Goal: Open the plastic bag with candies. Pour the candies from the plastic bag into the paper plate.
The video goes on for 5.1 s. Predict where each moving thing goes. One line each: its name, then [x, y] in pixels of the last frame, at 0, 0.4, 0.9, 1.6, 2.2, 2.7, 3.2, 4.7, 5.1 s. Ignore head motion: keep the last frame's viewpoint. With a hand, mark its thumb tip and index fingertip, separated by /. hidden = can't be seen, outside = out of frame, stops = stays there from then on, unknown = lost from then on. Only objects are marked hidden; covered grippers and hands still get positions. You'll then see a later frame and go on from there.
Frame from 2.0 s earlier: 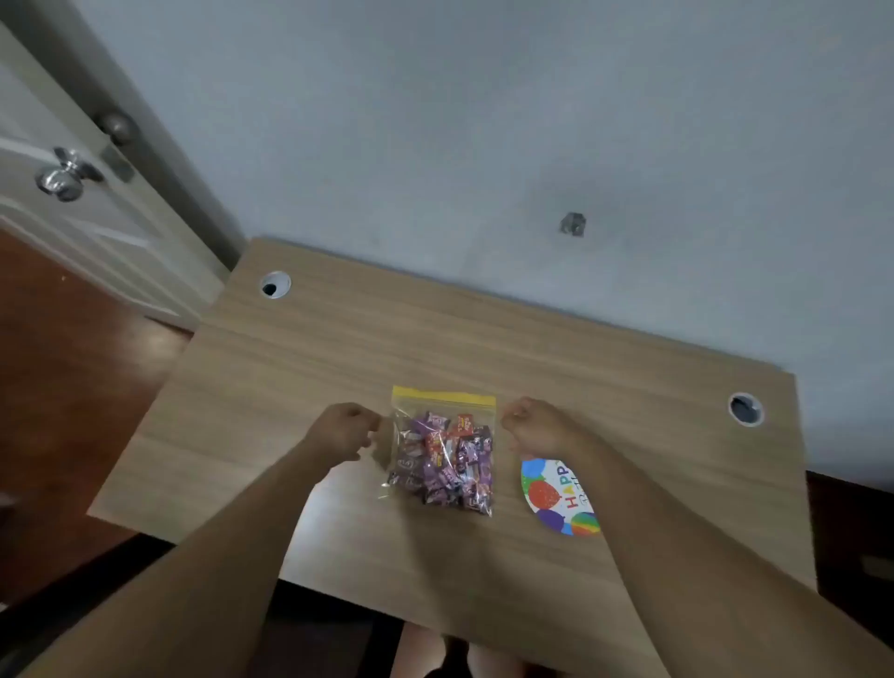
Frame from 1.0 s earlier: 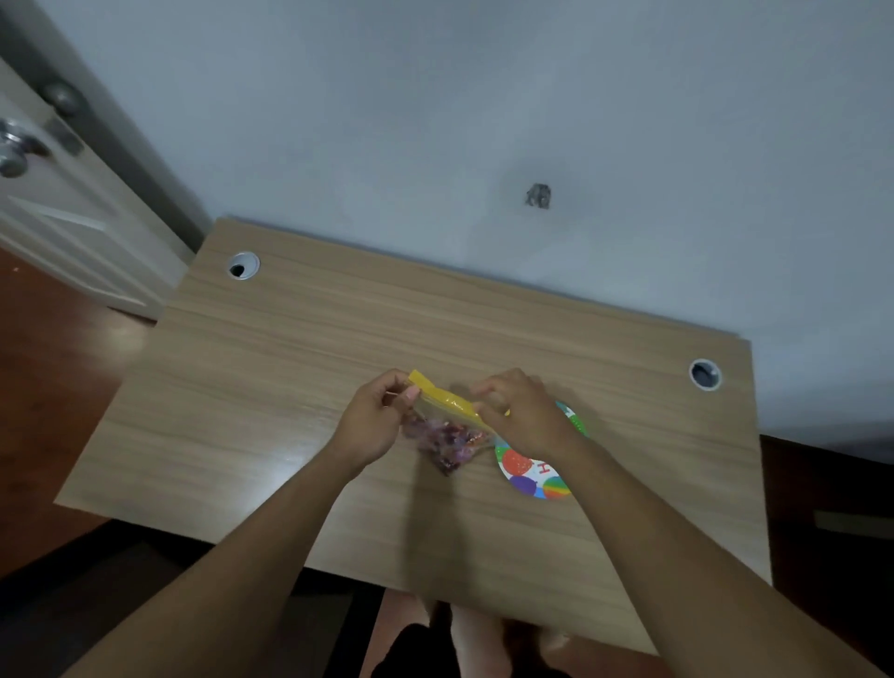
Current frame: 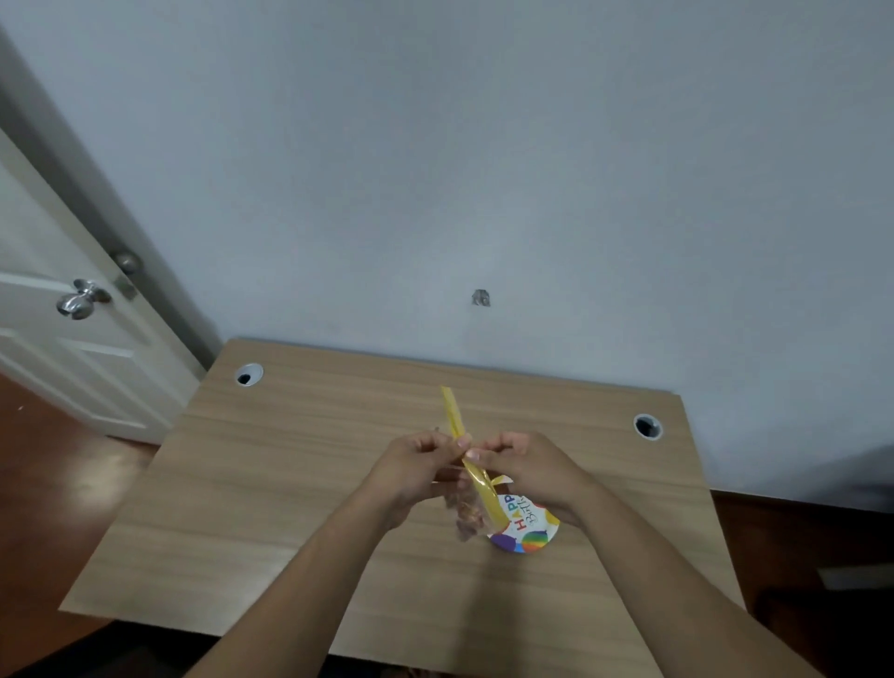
clear zip bag with yellow seal: [469, 482] [476, 470] [463, 477] [499, 479] [551, 493] [540, 508] [533, 548] [526, 566] [523, 564]
left hand: [468, 441]/[460, 456] [467, 451]/[473, 465] [426, 458]/[427, 467] [417, 470]/[421, 457] [526, 496]/[546, 488] [519, 487]/[531, 477] [524, 538]/[527, 547] [524, 558]/[526, 553] [519, 561]/[515, 564]
right hand: [469, 456]/[472, 458] [483, 457]/[477, 471] [507, 460]/[506, 476] [525, 435]/[529, 438] [581, 449]/[585, 455] [569, 489]/[550, 499] [545, 529]/[548, 552] [533, 557]/[535, 564] [532, 561]/[534, 569]

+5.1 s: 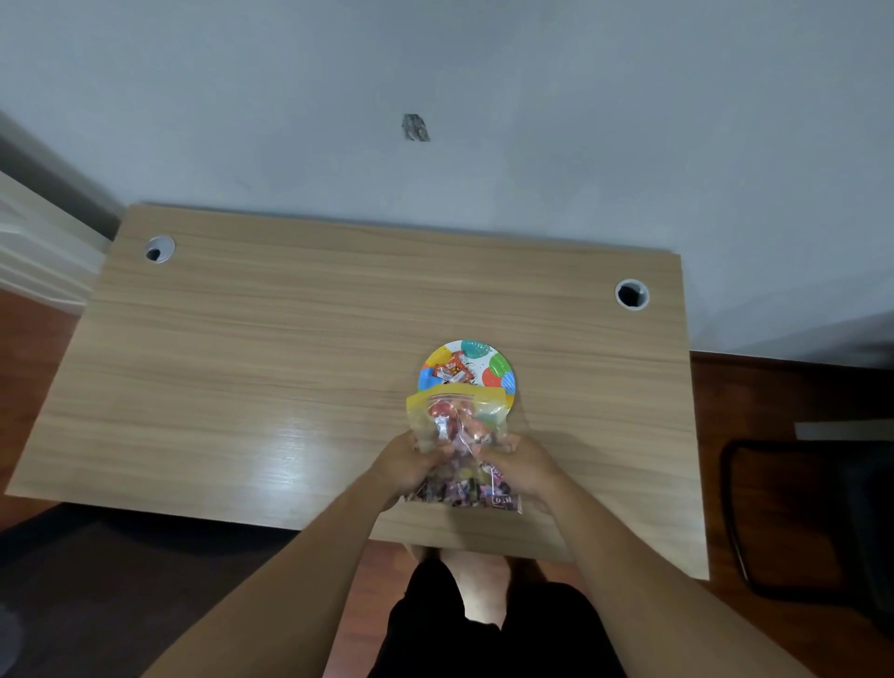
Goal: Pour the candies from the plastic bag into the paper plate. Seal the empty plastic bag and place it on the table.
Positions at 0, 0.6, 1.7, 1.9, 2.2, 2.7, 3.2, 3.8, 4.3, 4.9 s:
clear zip bag with yellow seal: [461, 449] [461, 450] [460, 433] [457, 420] [449, 373] [410, 336] [376, 347] [368, 335] [354, 332] [343, 350]
left hand: [453, 449]/[451, 451] [445, 437]/[451, 449] [434, 421]/[440, 419] [402, 380]/[414, 394] [373, 346]/[383, 351] [350, 323]/[347, 330] [326, 329]/[327, 332] [292, 305]/[287, 321] [245, 290]/[238, 308] [228, 316]/[234, 332]
right hand: [469, 448]/[477, 451] [481, 447]/[481, 459] [487, 421]/[488, 455] [482, 414]/[475, 435] [470, 394]/[463, 420] [377, 364]/[409, 293] [326, 342]/[351, 347] [304, 333]/[349, 338] [336, 343]/[368, 334] [353, 370]/[384, 363]

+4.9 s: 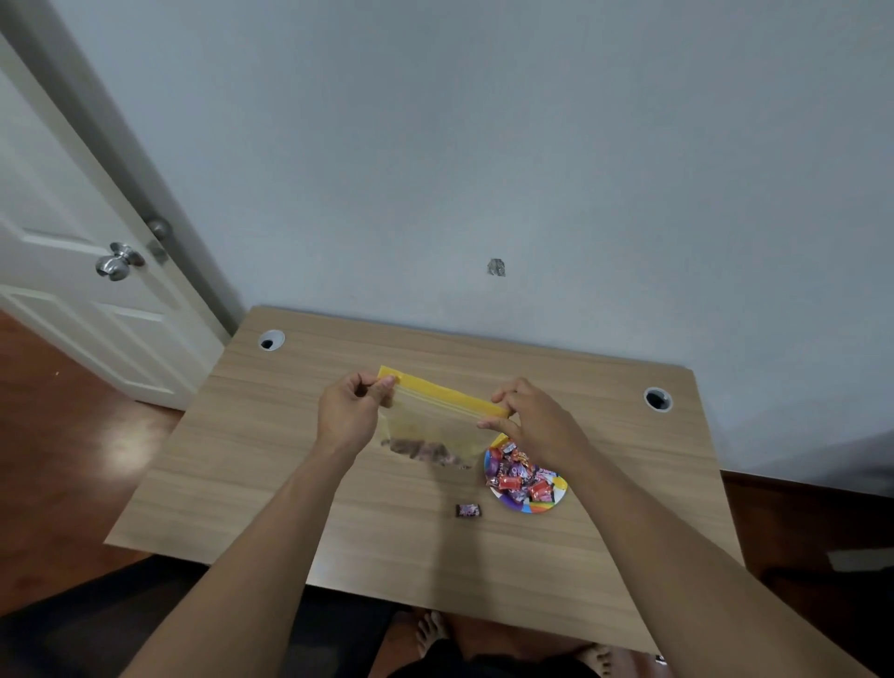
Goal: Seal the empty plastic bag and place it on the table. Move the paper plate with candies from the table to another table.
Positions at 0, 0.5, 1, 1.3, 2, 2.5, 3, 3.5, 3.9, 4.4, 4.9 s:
clear zip bag with yellow seal: [436, 422] [419, 449] [412, 433] stops
colorful paper plate: [527, 474] [527, 474] [527, 474] [527, 474] [527, 474] [525, 471] [525, 471] [527, 485] [556, 470] [647, 503] outside
single purple wrapped candy: [468, 510] [468, 510] [468, 510] [468, 510] [512, 470] hidden hidden hidden hidden hidden hidden
left hand: [387, 379]/[388, 391] [367, 413]/[369, 421] [412, 433]/[407, 417] [467, 504]/[463, 481] [526, 475]/[518, 462] [504, 494]/[484, 458] [502, 471]/[489, 462] [487, 476]/[488, 483] [511, 454]/[517, 456] [599, 470]/[604, 477] [794, 652]/[821, 654]
right hand: [477, 423]/[495, 421] [479, 445]/[471, 449] [537, 452]/[528, 449] [567, 461]/[563, 459] [568, 484]/[567, 478] [560, 484]/[567, 479] [565, 482]/[567, 479] [570, 498]/[571, 500] [606, 495]/[602, 494] [711, 554]/[705, 549] outside

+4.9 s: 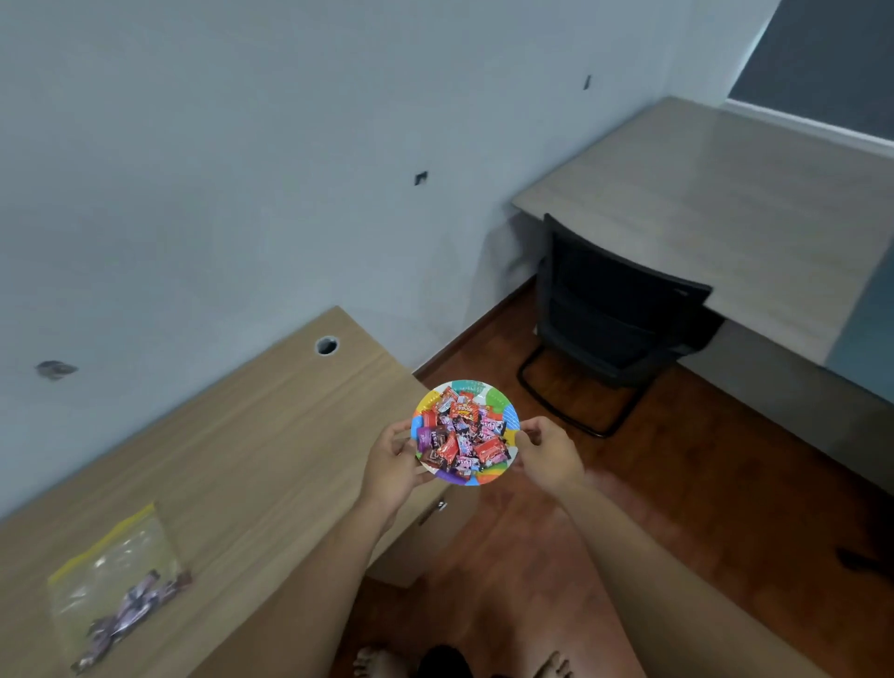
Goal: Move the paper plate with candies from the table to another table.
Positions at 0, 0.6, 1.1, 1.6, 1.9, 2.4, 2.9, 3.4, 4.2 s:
colorful paper plate: [465, 433] [680, 440] [818, 422] outside outside outside outside outside outside
left hand: [414, 441]/[423, 428] [639, 429]/[644, 416] [780, 394]/[783, 384] [892, 344]/[889, 336] outside outside outside outside outside
right hand: [520, 432]/[516, 435] [762, 461]/[754, 465] outside outside outside outside outside outside outside

